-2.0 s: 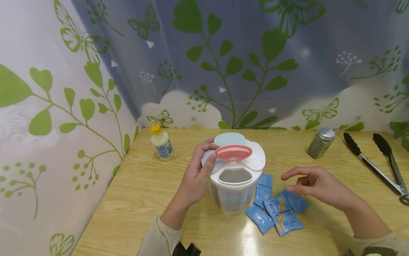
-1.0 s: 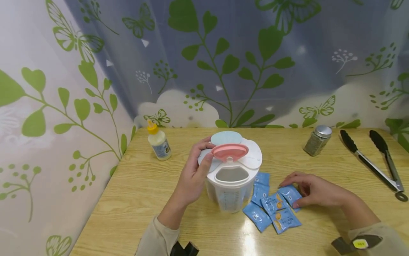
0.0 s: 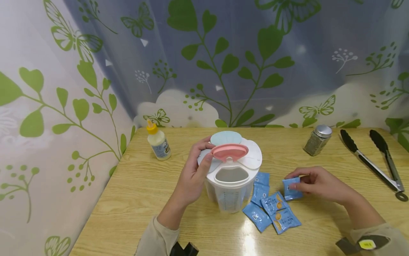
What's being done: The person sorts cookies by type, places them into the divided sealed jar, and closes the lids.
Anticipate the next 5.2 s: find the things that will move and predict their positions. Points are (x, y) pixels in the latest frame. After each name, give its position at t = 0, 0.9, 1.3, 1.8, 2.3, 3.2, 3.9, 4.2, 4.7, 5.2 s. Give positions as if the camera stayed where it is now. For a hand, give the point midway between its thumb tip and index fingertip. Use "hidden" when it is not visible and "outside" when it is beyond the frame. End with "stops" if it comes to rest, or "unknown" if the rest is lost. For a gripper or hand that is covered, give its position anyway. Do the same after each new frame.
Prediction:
blue cookie packet: (293, 188) (285, 188) (279, 183) (259, 167) (239, 164) hidden hidden hidden hidden hidden
right hand: (284, 180) (282, 178) (277, 172) (257, 157) (242, 159) (249, 167) (270, 180) (273, 185) (273, 191) (270, 197)

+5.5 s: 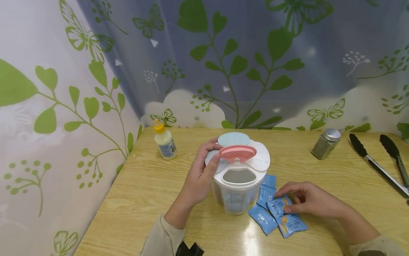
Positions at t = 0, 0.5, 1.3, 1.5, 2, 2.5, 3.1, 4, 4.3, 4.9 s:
blue cookie packet: (280, 206) (282, 204) (282, 198) (280, 196) (282, 178) (270, 170) (249, 163) (233, 179) stops
right hand: (278, 199) (278, 199) (281, 195) (281, 193) (284, 180) (273, 171) (253, 165) (256, 170) (266, 176) (274, 196)

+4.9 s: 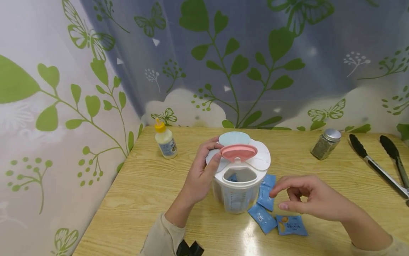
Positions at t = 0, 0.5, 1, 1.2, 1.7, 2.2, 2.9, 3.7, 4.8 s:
blue cookie packet: (291, 225) (291, 225) (291, 225) (291, 225) (291, 224) (294, 221) (289, 217) (272, 193) (243, 171)
right hand: (274, 196) (278, 205) (281, 212) (282, 213) (282, 214) (284, 213) (283, 206) (272, 183) (251, 168)

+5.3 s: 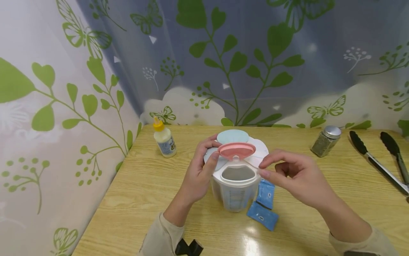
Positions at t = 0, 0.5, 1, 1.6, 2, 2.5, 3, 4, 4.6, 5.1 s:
blue cookie packet: (263, 216) (263, 216) (263, 216) (263, 217) (263, 217) (260, 210) (259, 206) (254, 164) hidden hidden
right hand: (260, 170) (271, 190) (266, 198) (261, 217) (259, 216) (255, 208) (256, 206) (250, 167) (244, 165) (266, 172)

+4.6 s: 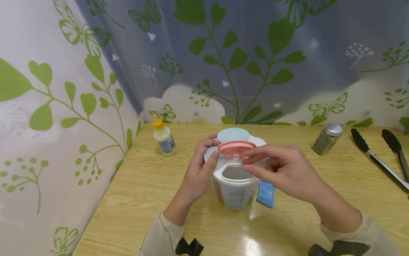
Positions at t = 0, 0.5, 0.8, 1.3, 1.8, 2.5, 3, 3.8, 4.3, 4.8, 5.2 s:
blue cookie packet: (266, 194) (266, 194) (266, 194) (266, 194) (266, 194) (266, 195) (267, 195) (270, 203) (265, 201) (265, 173) (249, 157)
right hand: (244, 163) (267, 171) (271, 183) (264, 189) (263, 191) (264, 196) (265, 193) (272, 201) (269, 200) (265, 173) (252, 159)

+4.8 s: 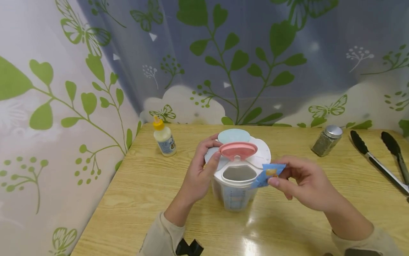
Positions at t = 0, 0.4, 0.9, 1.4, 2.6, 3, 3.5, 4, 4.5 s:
blue cookie packet: (268, 176) (252, 159) hidden hidden hidden hidden hidden hidden hidden
blue cookie packet: (269, 178) (269, 178) (269, 178) (269, 178) (270, 176) (271, 177) (272, 173) (276, 167) (283, 165)
right hand: (266, 175) (253, 161) (253, 164) (279, 161) (264, 172) (265, 173) (269, 173) (274, 166) (284, 160)

